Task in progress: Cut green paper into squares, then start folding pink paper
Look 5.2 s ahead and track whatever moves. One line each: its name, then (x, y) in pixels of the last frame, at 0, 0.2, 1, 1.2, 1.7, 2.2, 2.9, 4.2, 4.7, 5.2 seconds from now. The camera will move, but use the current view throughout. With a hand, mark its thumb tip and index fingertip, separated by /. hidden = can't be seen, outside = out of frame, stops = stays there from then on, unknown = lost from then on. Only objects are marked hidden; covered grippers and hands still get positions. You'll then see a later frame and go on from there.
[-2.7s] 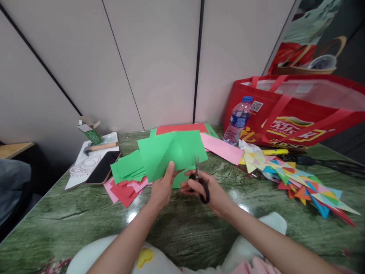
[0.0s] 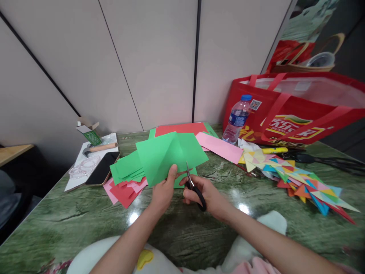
black-handled scissors: (193, 186) (193, 187) (192, 185) (193, 186) (195, 184) (195, 183) (195, 183) stops
creased green paper sheet: hidden (171, 156) (171, 156) (173, 157) (180, 158) (179, 158) (179, 157) (182, 157) hidden hidden
right hand: (182, 191)/(182, 187) (182, 192)/(183, 188) (182, 192)/(184, 190) (182, 190)/(183, 187) (184, 188)/(185, 182) (184, 188)/(184, 181) (184, 189)/(185, 183) (185, 184)/(187, 181) stops

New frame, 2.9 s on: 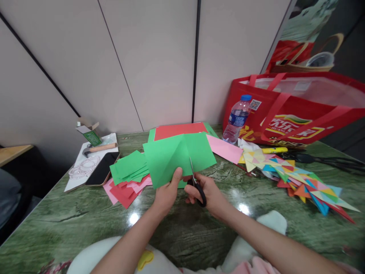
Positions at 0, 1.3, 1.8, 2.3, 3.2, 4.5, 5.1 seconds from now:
black-handled scissors: (195, 183) (197, 180) (197, 180) (197, 180) (196, 180) hidden (197, 159)
creased green paper sheet: (179, 158) (182, 157) hidden hidden (173, 158) (175, 169) (171, 166)

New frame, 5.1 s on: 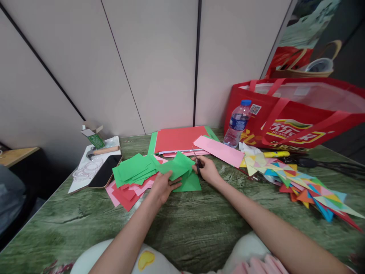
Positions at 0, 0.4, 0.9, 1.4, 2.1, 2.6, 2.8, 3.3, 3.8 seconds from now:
black-handled scissors: (198, 162) (206, 161) (198, 170) (200, 168) (205, 167) (204, 167) (204, 167) (201, 169) (196, 174)
creased green paper sheet: (172, 169) (171, 166) (144, 156) (139, 165) stops
cut green paper square: (184, 161) (186, 160) (151, 151) (151, 164) hidden hidden hidden hidden hidden
folded green paper sheet: (189, 182) (189, 182) (189, 182) (189, 182) (189, 182) (188, 179) (188, 178) (185, 172) (170, 165)
left hand: (174, 171)/(173, 169) (175, 169)/(173, 168) (159, 163)/(151, 168) (146, 162)/(141, 162) (170, 168)/(167, 167) (169, 168)/(167, 165) (170, 163)/(172, 163) (200, 194)/(196, 171) (179, 167)/(184, 165)
right hand: (192, 167)/(193, 161) (197, 161)/(197, 158) (190, 173)/(191, 167) (196, 173)/(195, 166) (194, 167)/(200, 162) (194, 170)/(198, 163) (194, 169)/(198, 163) (191, 164)/(194, 163) (184, 173)/(187, 164)

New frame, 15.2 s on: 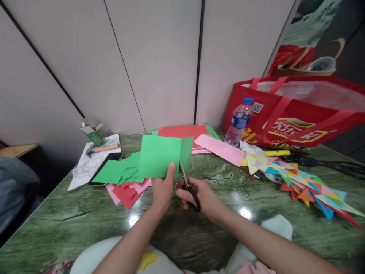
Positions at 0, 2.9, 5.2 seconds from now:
right hand: (176, 193)/(179, 190) (179, 204)/(178, 193) (177, 197)/(179, 193)

